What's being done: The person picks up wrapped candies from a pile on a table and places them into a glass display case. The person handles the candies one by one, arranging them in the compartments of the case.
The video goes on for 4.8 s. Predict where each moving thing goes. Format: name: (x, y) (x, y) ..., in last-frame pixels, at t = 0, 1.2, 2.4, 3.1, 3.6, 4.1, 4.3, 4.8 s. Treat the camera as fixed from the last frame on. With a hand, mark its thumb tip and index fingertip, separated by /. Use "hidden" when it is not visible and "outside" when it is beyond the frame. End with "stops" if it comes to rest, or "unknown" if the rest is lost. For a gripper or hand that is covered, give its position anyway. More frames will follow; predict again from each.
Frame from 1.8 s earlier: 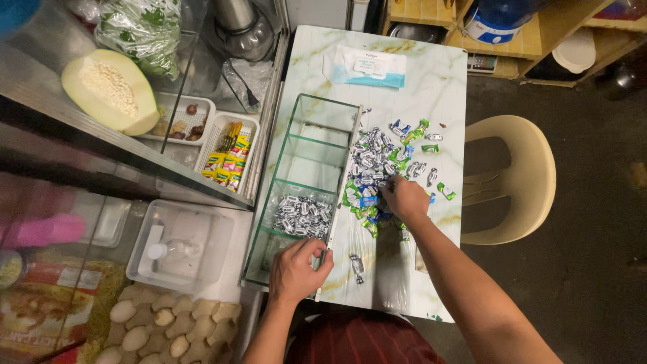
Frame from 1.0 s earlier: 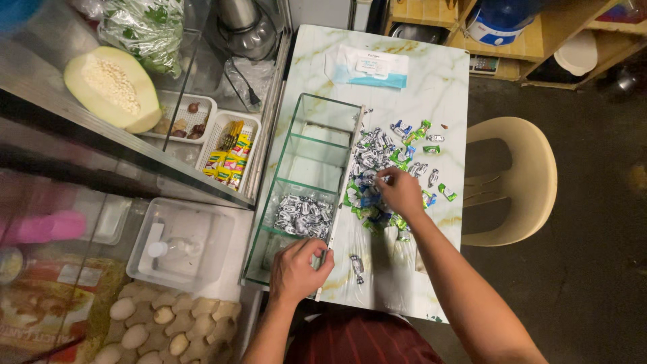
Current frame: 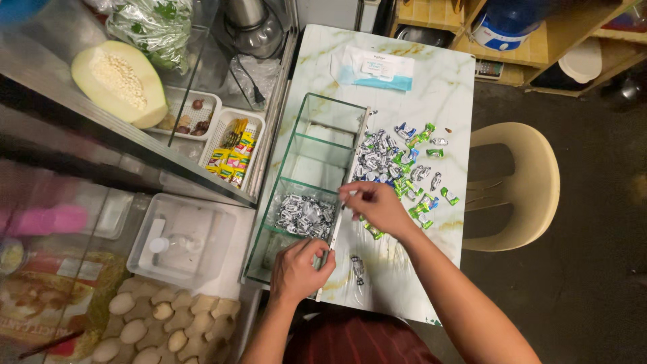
black-and-white wrapped candy: hidden hidden hidden hidden (398, 172) (347, 201) hidden hidden
left hand: (331, 252)/(323, 251) (332, 252)/(324, 250) (344, 248)/(338, 250) (344, 247)/(337, 249) (346, 254)/(341, 253) stops
right hand: (351, 197)/(347, 194) (378, 196)/(386, 194) (372, 173)/(379, 167) (388, 182)/(393, 176) (392, 179)/(398, 175) (358, 208)/(357, 202) (379, 193)/(377, 189) (432, 188)/(444, 185)

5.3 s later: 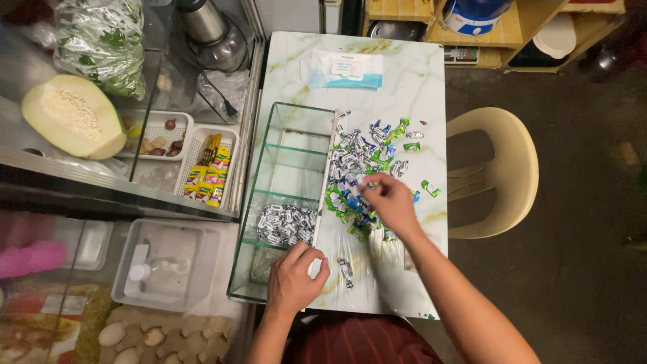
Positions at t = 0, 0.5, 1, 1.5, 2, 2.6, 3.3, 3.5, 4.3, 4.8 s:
black-and-white wrapped candy: hidden hidden (342, 175) (325, 174) hidden hidden hidden hidden hidden hidden
left hand: (324, 259)/(319, 260) (325, 260)/(319, 260) (322, 261)/(317, 260) (323, 260)/(317, 260) (323, 258)/(317, 259) (322, 260)/(316, 260) (321, 271)/(315, 272) stops
right hand: (363, 189)/(364, 184) (345, 180)/(344, 180) (336, 178)/(342, 175) (332, 179)/(331, 180) (337, 183)/(346, 182) (355, 192)/(355, 191) (367, 180)/(371, 170) (362, 173)/(368, 161) (366, 168)/(368, 168) (357, 172)/(359, 169)

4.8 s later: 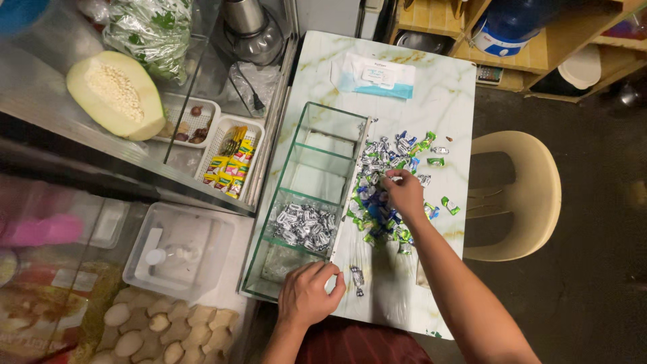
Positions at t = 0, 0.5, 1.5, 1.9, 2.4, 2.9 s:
right hand: (380, 179)/(382, 176) (373, 186)/(381, 185) (360, 186)/(363, 186) (360, 179)/(357, 186) (354, 193)/(348, 191) (373, 177)/(382, 171)

